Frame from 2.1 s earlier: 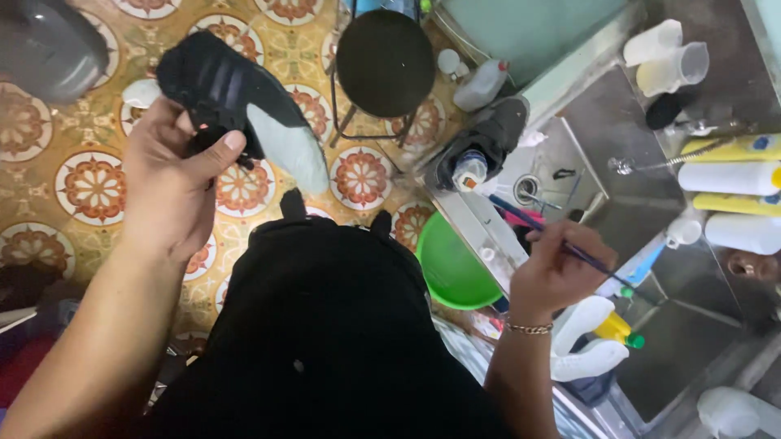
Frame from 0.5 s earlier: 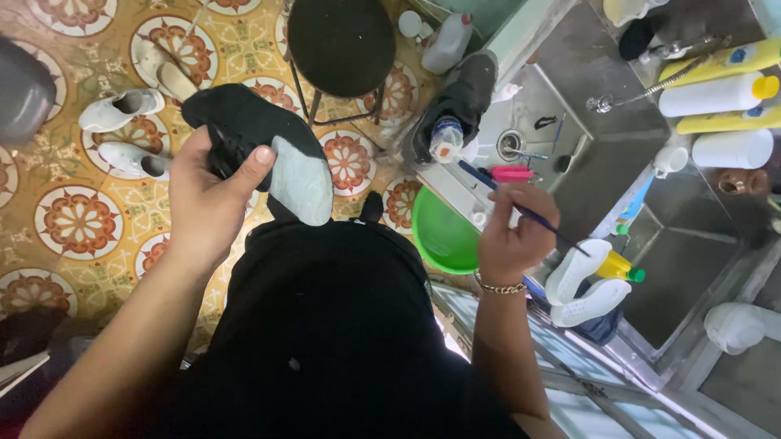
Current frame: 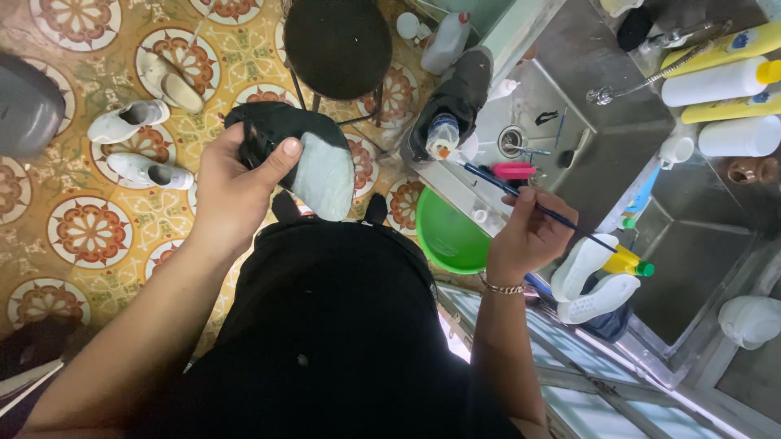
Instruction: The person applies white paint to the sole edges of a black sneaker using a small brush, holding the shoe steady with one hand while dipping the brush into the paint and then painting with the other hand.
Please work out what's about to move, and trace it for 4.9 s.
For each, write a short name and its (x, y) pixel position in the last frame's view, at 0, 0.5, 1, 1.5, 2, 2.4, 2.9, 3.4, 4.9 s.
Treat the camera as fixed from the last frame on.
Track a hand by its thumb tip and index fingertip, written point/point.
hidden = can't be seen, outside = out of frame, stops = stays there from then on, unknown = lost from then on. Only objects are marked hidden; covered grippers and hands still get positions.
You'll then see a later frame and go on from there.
black sneaker with gray toe and no sole: (293, 152) (301, 164) (317, 180) (312, 189) (299, 195) (288, 196) (294, 194) (288, 200) (280, 202)
blue-handled paintbrush: (525, 199) (541, 213) (512, 213) (472, 190) (468, 188) (458, 182) (470, 190) (477, 197) (462, 191)
left hand: (295, 144)/(292, 130) (297, 147)/(297, 139) (297, 149)/(318, 147) (295, 172)/(318, 153) (283, 172)/(317, 149) (243, 166)/(313, 151) (246, 168)/(304, 153) (238, 171)/(305, 157) (273, 158)/(309, 147)
right hand: (529, 191)/(543, 198) (546, 205)/(560, 212) (588, 231)/(576, 228) (528, 198)/(523, 194) (522, 195)/(517, 193) (511, 189)/(509, 186) (505, 199)/(523, 209) (512, 193)/(534, 210) (499, 185)/(520, 184)

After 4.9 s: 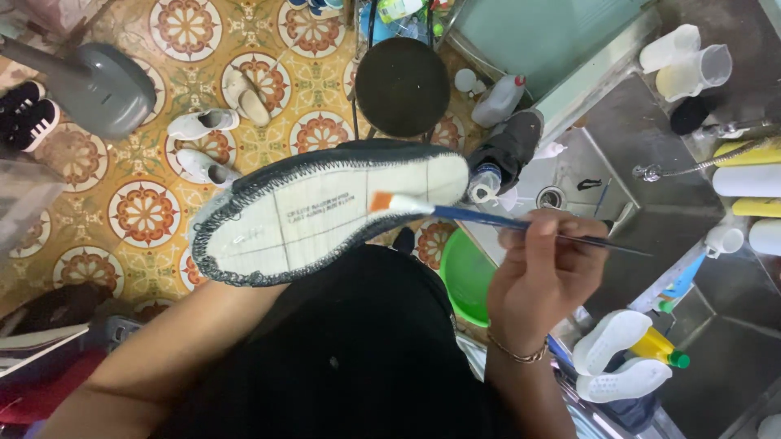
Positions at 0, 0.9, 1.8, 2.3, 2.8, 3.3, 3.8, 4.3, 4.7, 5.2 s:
black sneaker with gray toe and no sole: (327, 207) (351, 185) (349, 176) (334, 183) (340, 177) (328, 183) (323, 184) (312, 180) (288, 165) (299, 180)
blue-handled paintbrush: (510, 224) (459, 248) (486, 256) (525, 253) (466, 261) (473, 284) (477, 285) (450, 277) (577, 251) (498, 220)
left hand: (331, 166)/(364, 163) (320, 158)/(368, 142) (308, 156)/(355, 141) (312, 168)/(359, 148) (293, 157)/(346, 144) (294, 161)/(344, 145) (287, 164)/(329, 148) (255, 159)/(299, 135) (271, 154)/(302, 139) (282, 166)/(317, 147)
right hand: (549, 225)/(570, 227) (489, 238)/(517, 243) (504, 235)/(532, 247) (524, 232)/(556, 240) (486, 270)/(520, 274) (485, 295)/(520, 294) (484, 292)/(526, 286) (484, 280)/(527, 287) (574, 236)/(594, 254) (488, 202)/(493, 207)

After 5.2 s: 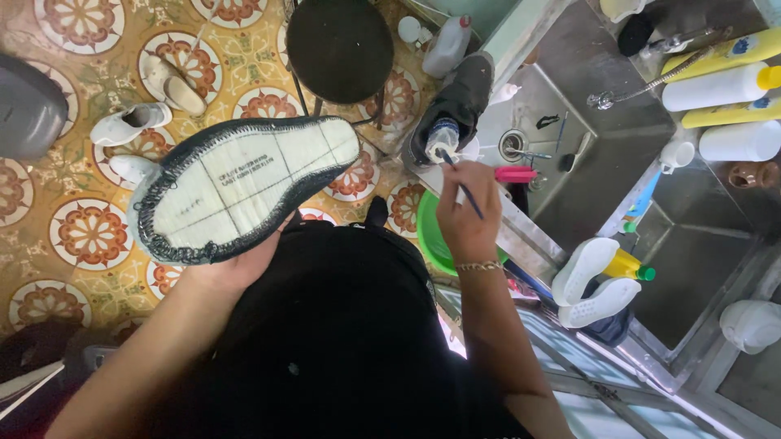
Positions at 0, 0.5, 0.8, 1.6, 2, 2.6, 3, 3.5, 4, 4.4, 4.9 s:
black sneaker with gray toe and no sole: (242, 185) (245, 197) (248, 192) (307, 183) (294, 190) (291, 190) (288, 161) (274, 150) (258, 151) (253, 152) (258, 160)
blue-handled paintbrush: (461, 187) (456, 174) (519, 199) (523, 234) (498, 228) (475, 258) (486, 205) (540, 191) (490, 202) (441, 164) (504, 187)
left hand: (218, 174)/(253, 146) (218, 190)/(256, 158) (230, 184)/(263, 156) (266, 168)/(313, 144) (251, 172)/(295, 150) (252, 177)/(292, 156) (283, 171)/(302, 173) (251, 156)/(272, 158) (245, 145)/(246, 139) (273, 165)/(251, 137) (278, 177)/(256, 137)
right hand: (449, 169)/(454, 175) (443, 159)/(449, 162) (499, 179)/(514, 187) (579, 237)/(581, 244) (521, 224)/(537, 234) (507, 249)/(527, 256) (516, 203)/(532, 214) (560, 192)/(574, 203) (475, 185)/(488, 197) (430, 154)/(432, 156) (486, 168)/(499, 176)

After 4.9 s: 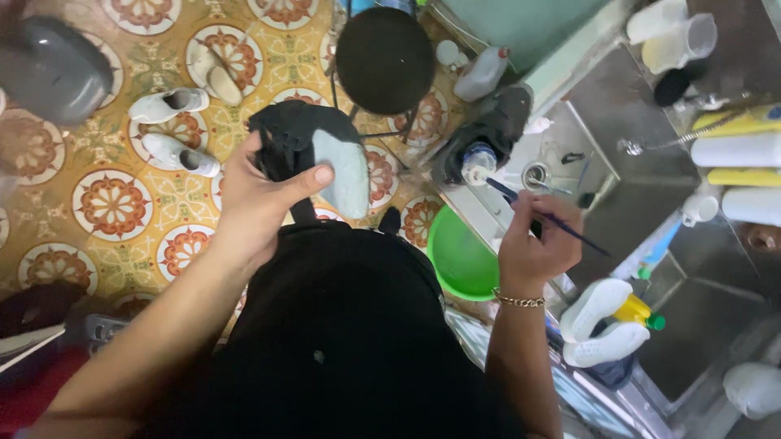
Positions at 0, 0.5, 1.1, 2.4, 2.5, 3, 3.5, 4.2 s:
black sneaker with gray toe and no sole: (311, 154) (354, 159) (367, 183) (342, 183) (340, 183) (337, 188) (339, 196) (343, 195)
blue-handled paintbrush: (541, 213) (581, 231) (590, 257) (555, 269) (563, 255) (559, 282) (562, 265) (547, 258)
left hand: (329, 172)/(312, 131) (367, 182)/(356, 137) (377, 191)/(367, 165) (355, 212)/(339, 151) (355, 213)/(338, 148) (353, 226)/(337, 150) (356, 246)/(337, 151) (358, 246)/(340, 151)
right hand: (525, 192)/(537, 202) (592, 223)/(603, 235) (646, 274)/(647, 276) (618, 270)/(619, 264) (625, 263)/(627, 256) (628, 277)/(640, 263) (603, 251)/(623, 238) (619, 281)/(614, 268)

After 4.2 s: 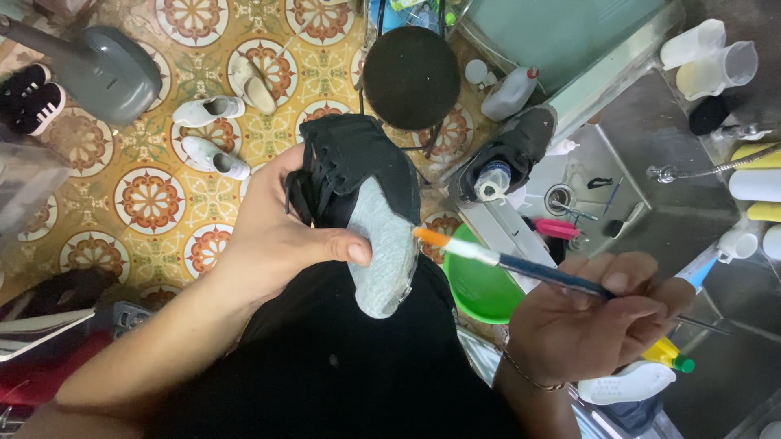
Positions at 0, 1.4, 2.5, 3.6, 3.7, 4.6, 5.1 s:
black sneaker with gray toe and no sole: (364, 201) (313, 162) (322, 168) (336, 180) (330, 171) (224, 129) (221, 143)
blue-handled paintbrush: (567, 282) (566, 284) (561, 292) (577, 285) (587, 275) (499, 208) (493, 211)
left hand: (375, 253)/(364, 158) (359, 197)/(317, 148) (355, 194)/(325, 148) (350, 190)/(331, 154) (343, 180)/(323, 152) (253, 161)/(146, 55) (252, 183)/(145, 136)
right hand: (645, 312)/(640, 297) (603, 289)/(621, 285) (563, 285)/(595, 287) (606, 281)/(617, 281) (626, 278)/(635, 274) (543, 212)/(551, 210) (540, 214)/(545, 214)

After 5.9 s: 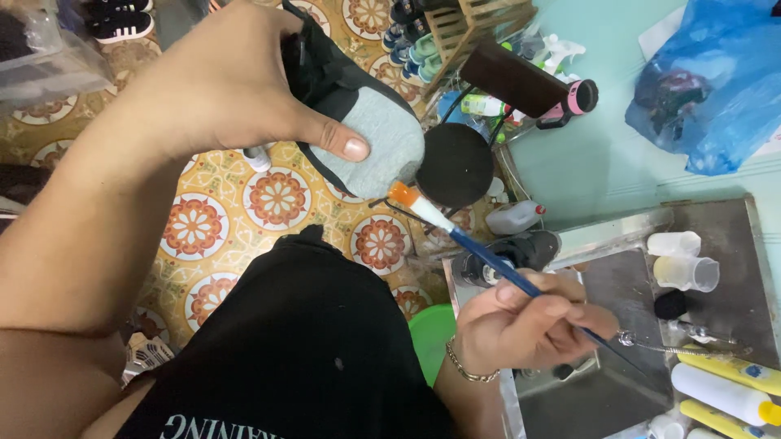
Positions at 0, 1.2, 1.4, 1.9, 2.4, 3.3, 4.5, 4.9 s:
black sneaker with gray toe and no sole: (351, 116) (344, 127) (342, 126) (343, 93) (380, 154) (370, 182) (365, 190) (363, 192)
blue-handled paintbrush: (519, 283) (528, 273) (525, 258) (567, 289) (572, 337) (568, 331) (557, 344) (558, 344)
left hand: (350, 151)/(305, 96) (342, 163)/(327, 113) (339, 157)/(330, 111) (326, 140)/(281, 125) (345, 167)/(333, 170) (338, 192)/(324, 193) (330, 201)/(322, 200) (328, 202)/(325, 200)
right hand: (561, 294)/(569, 297) (575, 286)/(561, 291) (575, 280)/(564, 289) (599, 323)/(600, 325) (624, 368)/(622, 364) (622, 354)/(620, 364) (615, 393)/(612, 384) (625, 392)/(619, 377)

